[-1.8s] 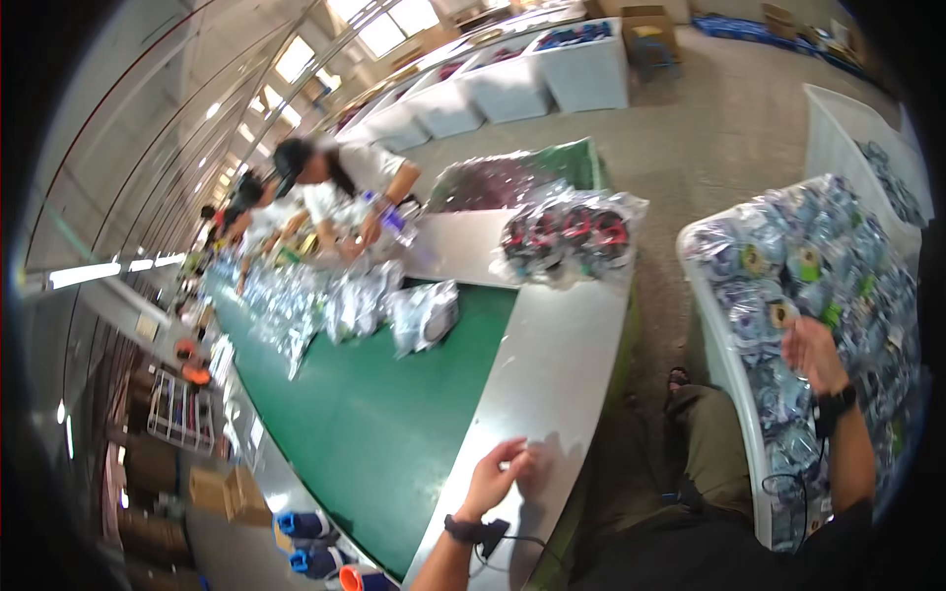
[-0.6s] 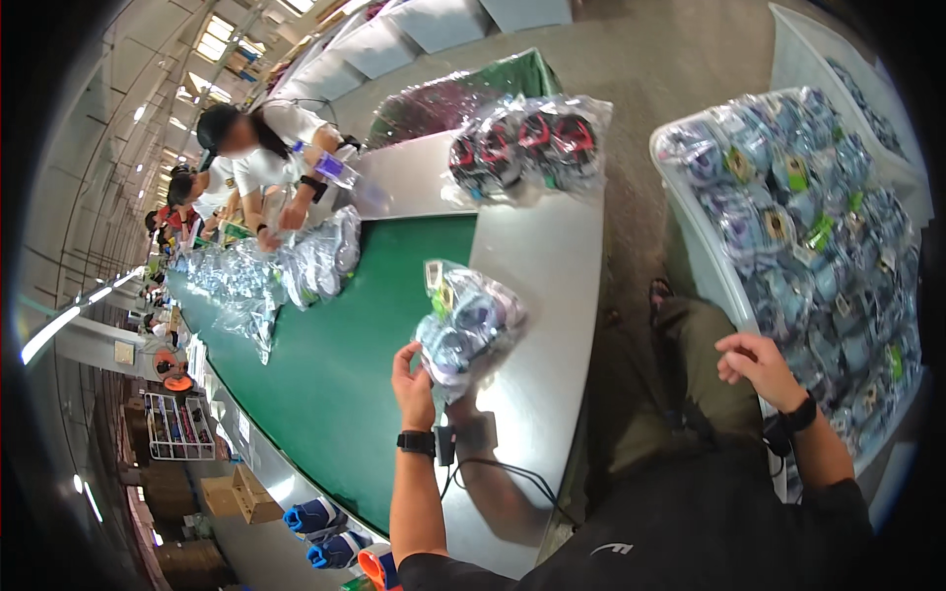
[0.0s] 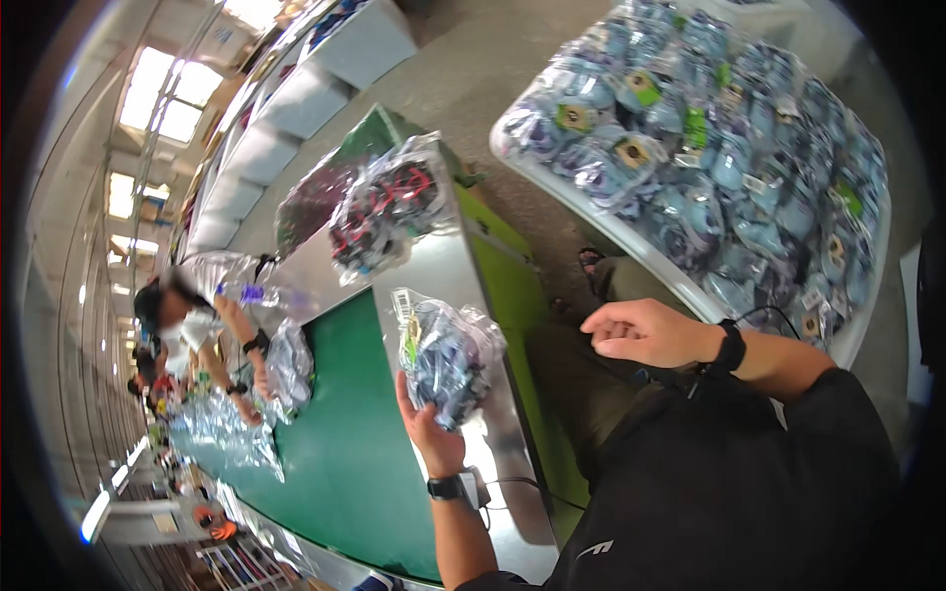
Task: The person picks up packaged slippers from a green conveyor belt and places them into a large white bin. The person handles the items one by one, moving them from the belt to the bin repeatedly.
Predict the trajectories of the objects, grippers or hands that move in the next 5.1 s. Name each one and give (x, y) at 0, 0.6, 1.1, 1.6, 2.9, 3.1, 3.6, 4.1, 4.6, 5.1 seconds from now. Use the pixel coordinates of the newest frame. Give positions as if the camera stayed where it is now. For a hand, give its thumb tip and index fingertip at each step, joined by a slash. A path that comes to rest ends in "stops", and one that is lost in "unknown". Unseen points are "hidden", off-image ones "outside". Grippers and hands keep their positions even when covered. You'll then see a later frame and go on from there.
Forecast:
bagged pair of light blue slippers: (448, 359) (646, 308) (674, 223) stops
bagged pair of light blue slippers: (288, 369) (288, 369) (288, 369) (288, 369) (409, 375) (440, 394) (484, 393) (496, 404) (499, 397) (501, 397)
left hand: (431, 407)/(402, 370) (565, 408)/(534, 366) (533, 418)/(519, 392) (425, 407)/(414, 392) (397, 433)/(383, 422) (408, 448)/(393, 434) (466, 428)/(435, 392) (487, 435)/(434, 402) (490, 433)/(441, 400) (473, 438)/(441, 401)
right hand: (603, 350)/(589, 329) (683, 281)/(666, 254) (699, 264)/(695, 259) (706, 279)/(709, 287) (685, 312)/(687, 311) (661, 351)/(660, 342) (524, 399)/(512, 350) (523, 400)/(513, 359) (524, 392)/(513, 359) (520, 382)/(508, 364)

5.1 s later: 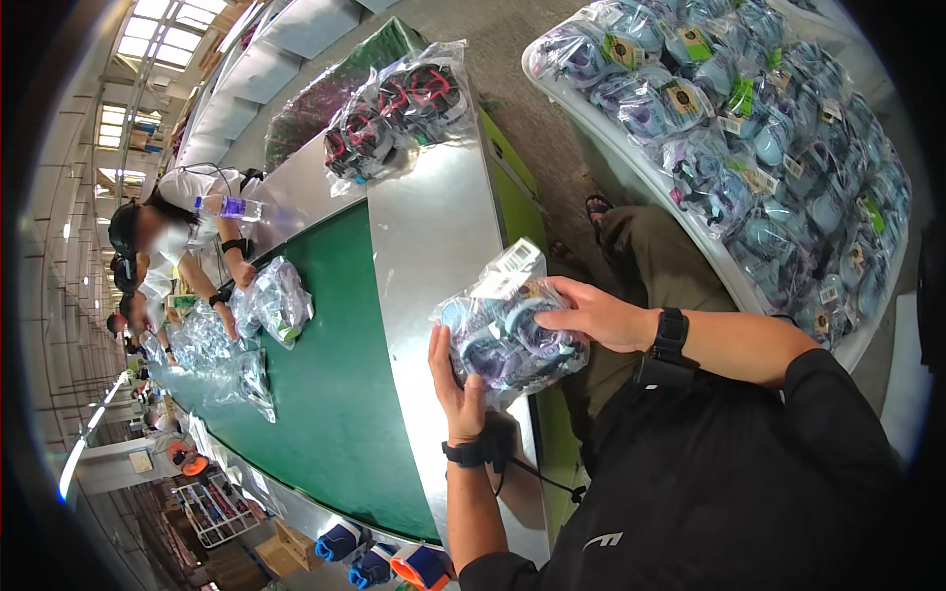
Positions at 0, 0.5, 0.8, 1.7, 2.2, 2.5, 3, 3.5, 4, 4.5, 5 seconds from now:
bagged pair of light blue slippers: (508, 332) (592, 311) (782, 236) (781, 272) stops
bagged pair of light blue slippers: (276, 300) (276, 300) (276, 300) (276, 300) (276, 300) (276, 300) (312, 291) (382, 302) (380, 276) (642, 335) (828, 371)
left hand: (477, 376)/(441, 330) (442, 383)/(432, 341) (452, 378)/(449, 342) (455, 366)/(454, 347) (445, 356)/(454, 345) (421, 339)/(418, 327) (294, 315)/(293, 323) (361, 339)/(337, 328) (366, 317)/(351, 293) (618, 374)/(590, 304) (687, 395)/(683, 344)
right hand: (539, 317)/(523, 296) (625, 266)/(602, 274) (824, 260)/(801, 246) (774, 396)/(774, 386) (826, 422)/(826, 416) (762, 358)/(760, 349) (669, 388)/(664, 372) (656, 389)/(651, 374) (664, 402)/(654, 384) (710, 389)/(710, 309) (853, 391)/(849, 356)

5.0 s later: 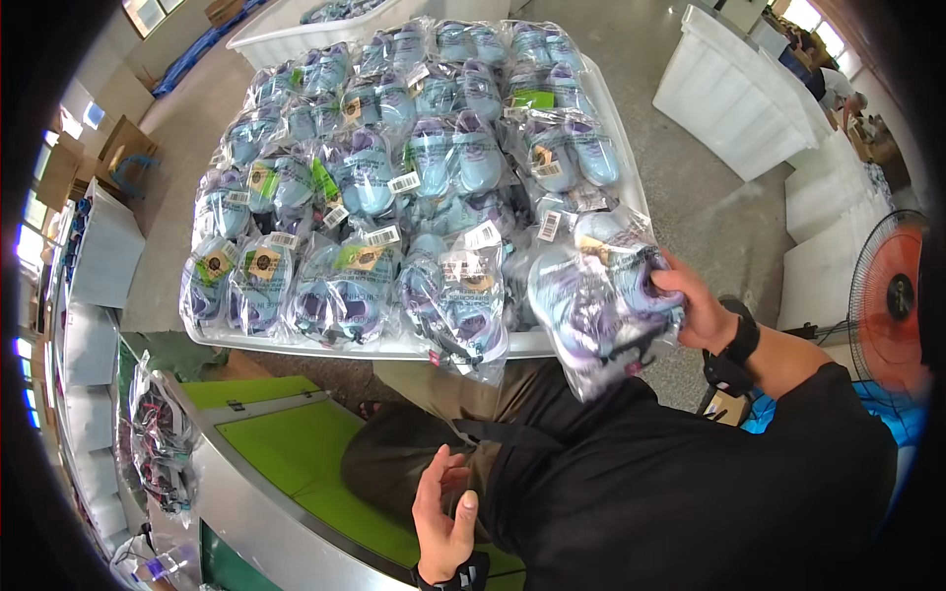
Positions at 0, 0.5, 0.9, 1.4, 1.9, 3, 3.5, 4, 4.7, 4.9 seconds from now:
bagged pair of light blue slippers: (603, 303) (577, 299) (563, 295) stops
bagged pair of light blue slippers: outside outside outside outside outside (260, 575) (329, 485) (602, 140) (575, 196) (555, 189)
left hand: (475, 492)/(443, 449) (452, 475)/(436, 453) (448, 479)/(429, 454) (292, 556)/(268, 545) outside outside (332, 551)/(265, 501) (408, 501)/(381, 460) (356, 500)/(339, 484) (352, 500)/(343, 488)
right hand: (652, 279)/(618, 252) (599, 342)/(584, 286) (582, 334)/(566, 286) (534, 366)/(492, 335) (484, 419)/(439, 405) (497, 480)/(451, 468) (454, 488)/(393, 399) (651, 125)/(611, 92) (576, 229)/(555, 199) (581, 223)/(556, 188)

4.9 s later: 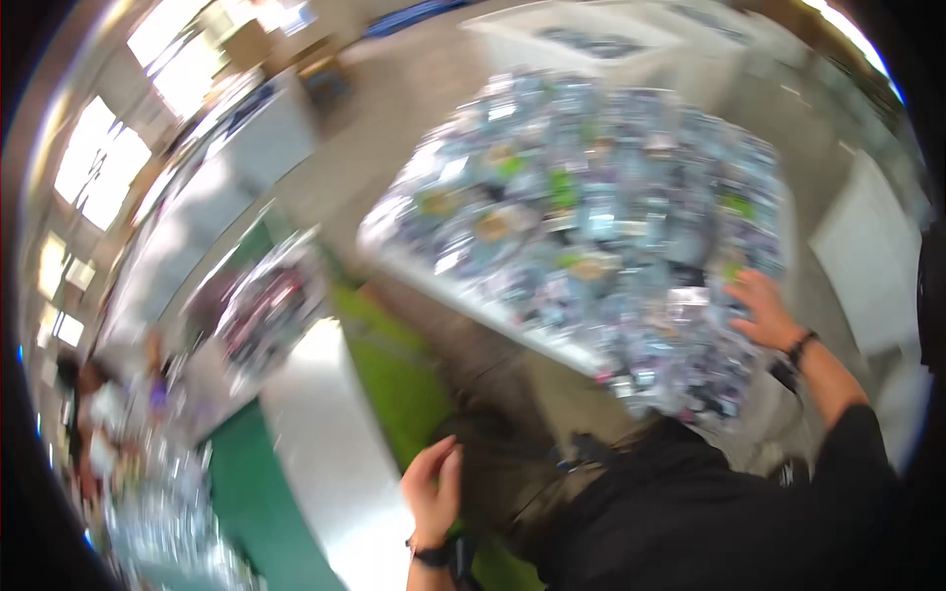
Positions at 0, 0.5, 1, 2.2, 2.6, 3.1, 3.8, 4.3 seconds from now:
bagged pair of light blue slippers: (735, 288) hidden hidden hidden hidden (776, 290) stops
bagged pair of light blue slippers: (201, 573) (201, 573) (229, 565) (241, 555) (268, 531) (537, 513) (711, 188) (678, 267)
left hand: (453, 456)/(451, 443) (307, 484)/(299, 473) (241, 562)/(229, 572) (254, 553)/(232, 564) (290, 546)/(259, 553) (497, 545)/(496, 554) (434, 494)/(383, 460) (404, 511)/(363, 479)
right hand: (738, 325)/(731, 288) (701, 324)/(683, 289) (660, 346)/(630, 315) (639, 401)/(613, 384) (601, 455)/(571, 435) (567, 468)/(543, 427) (741, 181)/(712, 156) (680, 288)/(662, 254)

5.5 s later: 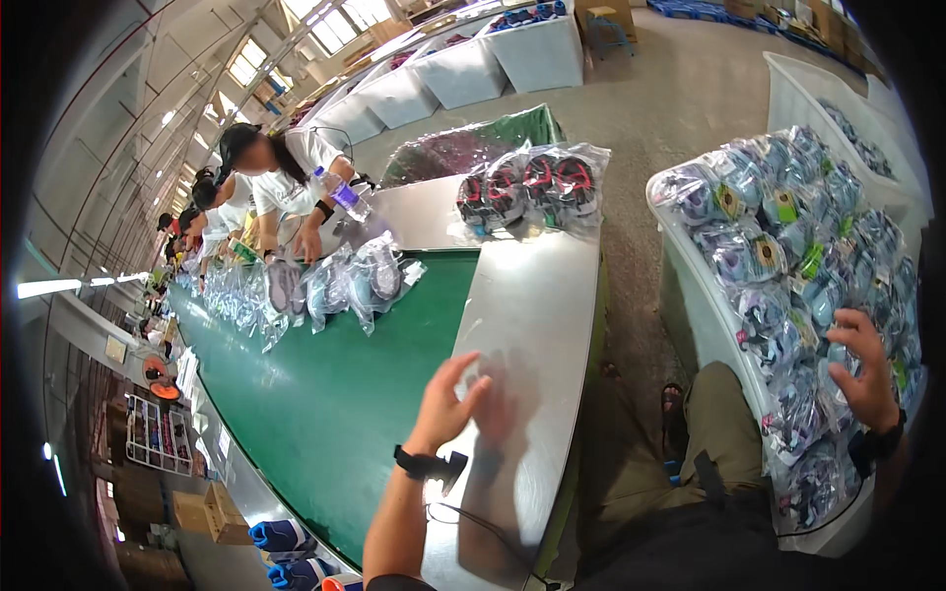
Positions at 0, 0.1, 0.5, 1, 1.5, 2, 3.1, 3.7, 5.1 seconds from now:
bagged pair of light blue slippers: (380, 276) (380, 276) (385, 275) (398, 273) (464, 314) (663, 349) (758, 419) (769, 421) hidden
left hand: (487, 382)/(476, 354) (449, 352)/(435, 331) (359, 293)/(344, 301) (391, 306)/(373, 296) (432, 324)/(404, 309) (605, 389)/(596, 319) (679, 411)/(686, 390) (704, 421)/(699, 388) (667, 466)/(666, 433)
right hand: (838, 374)/(839, 340) (829, 378)/(832, 344) (802, 375)/(800, 337) (774, 399)/(774, 349) (783, 445)/(783, 398) (781, 422)/(787, 351) (809, 406)/(782, 387) (808, 408)/(802, 365) (907, 372)/(921, 346)

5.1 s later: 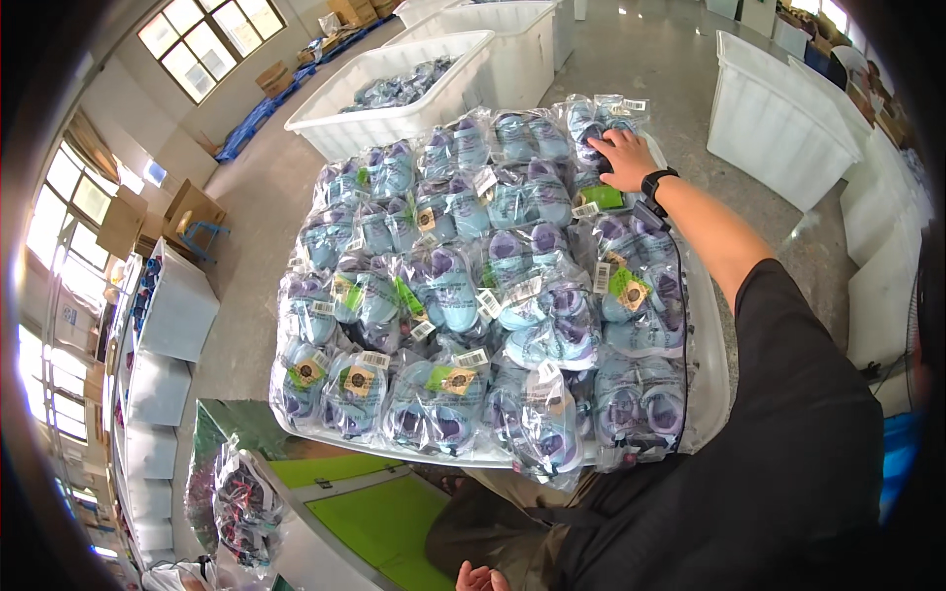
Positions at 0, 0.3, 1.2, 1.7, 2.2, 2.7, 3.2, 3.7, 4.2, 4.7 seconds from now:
bagged pair of light blue slippers: (603, 130) (596, 132) hidden hidden hidden hidden hidden hidden (579, 139) (579, 139)
bagged pair of light blue slippers: outside outside outside outside outside outside outside (260, 588) (451, 86) (547, 125)
left hand: (497, 574)/(468, 563) (501, 573)/(476, 560) outside outside outside outside outside outside stops
right hand: (608, 173)/(594, 138) (595, 162)/(581, 125) outside outside/(261, 584) outside outside outside (228, 557)/(210, 503) (468, 51)/(483, 57) (565, 131)/(579, 109)

